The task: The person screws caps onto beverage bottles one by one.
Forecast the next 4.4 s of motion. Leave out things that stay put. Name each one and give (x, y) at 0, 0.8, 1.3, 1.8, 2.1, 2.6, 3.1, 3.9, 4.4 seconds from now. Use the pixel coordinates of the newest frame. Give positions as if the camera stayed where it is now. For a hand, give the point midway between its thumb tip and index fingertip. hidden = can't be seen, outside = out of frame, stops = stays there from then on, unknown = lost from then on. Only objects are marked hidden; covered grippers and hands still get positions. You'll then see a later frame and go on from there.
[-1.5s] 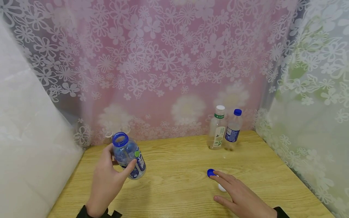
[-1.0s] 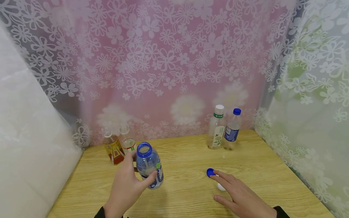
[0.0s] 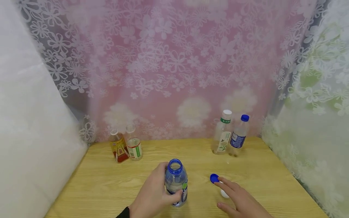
wide blue plastic bottle: (176, 183) (179, 190) (181, 193) stops
left hand: (181, 175) (184, 182) (185, 186) stops
right hand: (217, 190) (216, 191) (216, 185) (211, 178) (210, 174) (210, 174) (210, 179) (211, 181) (206, 177)

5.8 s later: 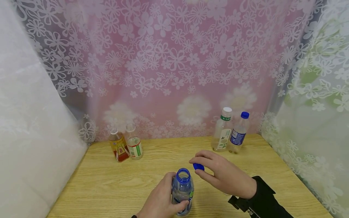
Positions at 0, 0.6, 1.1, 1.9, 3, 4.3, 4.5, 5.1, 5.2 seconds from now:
wide blue bottle cap: (198, 167) (192, 164) (187, 169) (183, 174) stops
left hand: (186, 187) (186, 186) (186, 186) (186, 186) (186, 187) (189, 180) stops
right hand: (194, 168) (189, 166) (187, 173) (186, 179) stops

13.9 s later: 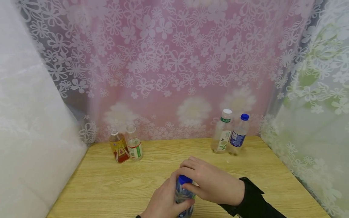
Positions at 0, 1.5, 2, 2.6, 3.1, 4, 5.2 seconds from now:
wide blue plastic bottle: (185, 196) (220, 163) (245, 152) (253, 150) stops
wide blue bottle cap: (185, 179) (230, 144) (254, 132) (263, 131) stops
left hand: (191, 182) (186, 186) (184, 186) (182, 188) stops
right hand: (180, 183) (226, 145) (249, 133) (260, 131) (257, 129) (254, 131) (220, 160)

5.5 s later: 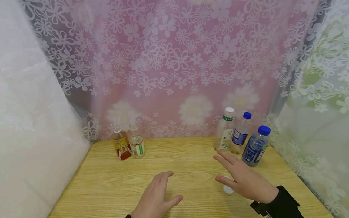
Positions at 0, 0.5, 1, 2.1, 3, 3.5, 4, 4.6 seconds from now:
clear bottle with white, green and red label: (136, 142) (136, 142) (136, 142) (136, 142) (141, 141) (144, 140) (152, 146) (165, 162)
left hand: (181, 183) (175, 176) (162, 158) (139, 126) (139, 127) (143, 124) (153, 128) (168, 144)
right hand: (217, 166) (213, 172) (214, 174) (217, 179) (219, 180) (221, 181) unknown

